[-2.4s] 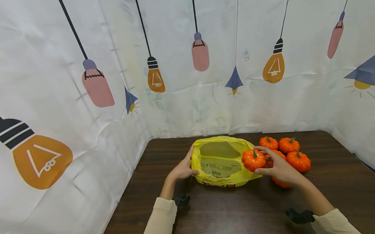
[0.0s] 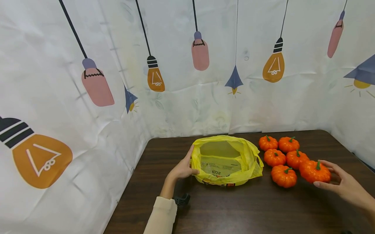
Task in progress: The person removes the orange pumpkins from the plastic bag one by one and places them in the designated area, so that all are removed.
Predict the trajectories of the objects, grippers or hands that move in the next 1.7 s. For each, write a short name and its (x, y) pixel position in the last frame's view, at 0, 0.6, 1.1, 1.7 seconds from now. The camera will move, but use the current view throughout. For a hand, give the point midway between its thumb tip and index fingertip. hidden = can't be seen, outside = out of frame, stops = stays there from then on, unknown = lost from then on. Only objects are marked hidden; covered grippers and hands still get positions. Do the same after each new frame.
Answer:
small orange pumpkin: (315, 172) (312, 178) stops
right hand: (315, 170) (312, 175) stops

